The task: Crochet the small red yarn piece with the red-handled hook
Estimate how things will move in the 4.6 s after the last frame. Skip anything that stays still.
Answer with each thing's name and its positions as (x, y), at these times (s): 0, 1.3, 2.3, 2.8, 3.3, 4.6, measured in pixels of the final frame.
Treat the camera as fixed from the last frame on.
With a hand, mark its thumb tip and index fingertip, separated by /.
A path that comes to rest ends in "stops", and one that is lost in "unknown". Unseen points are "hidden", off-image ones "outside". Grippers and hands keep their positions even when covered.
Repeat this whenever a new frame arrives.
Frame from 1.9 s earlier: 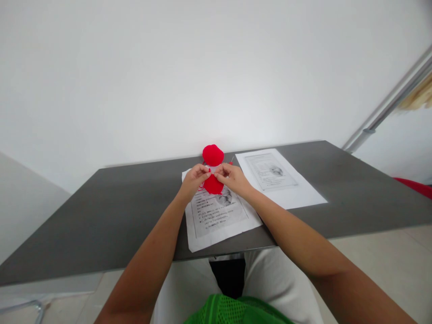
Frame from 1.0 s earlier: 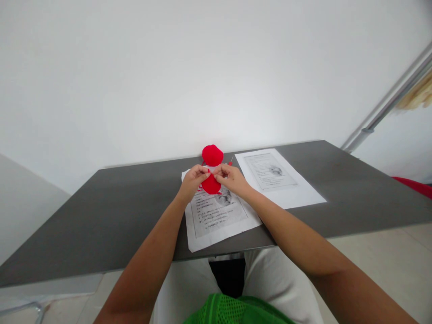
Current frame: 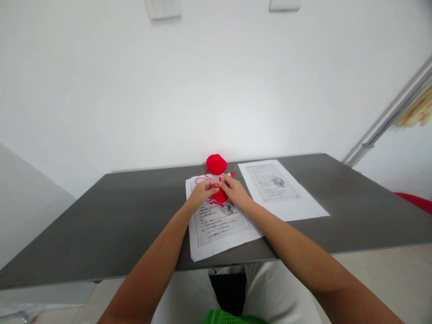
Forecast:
small red crocheted piece: (219, 194) (219, 191) (219, 183) (217, 182) (216, 179) (214, 183)
left hand: (221, 190)/(214, 190) (219, 179)/(214, 194) (218, 176)/(212, 189) (226, 186)/(218, 193) (223, 181)/(212, 197) (214, 174)/(213, 192)
right hand: (219, 183)/(224, 188) (218, 175)/(222, 187) (222, 171)/(223, 188) (222, 172)/(223, 194) (218, 175)/(220, 187) (215, 180)/(213, 185)

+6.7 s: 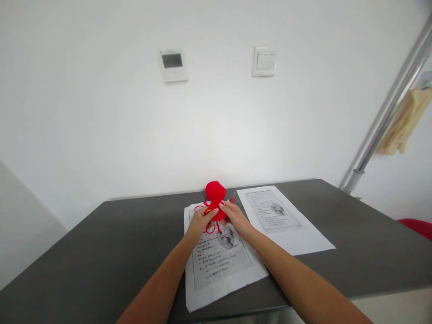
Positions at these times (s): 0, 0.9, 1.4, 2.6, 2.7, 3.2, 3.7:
small red crocheted piece: (217, 211) (221, 214) (223, 213) (216, 214) (217, 213) (213, 216) (216, 201)
left hand: (220, 209)/(214, 216) (222, 211)/(217, 226) (221, 210)/(222, 227) (213, 205)/(213, 214) (214, 206)/(214, 213) (212, 205)/(211, 210) (204, 199)/(205, 208)

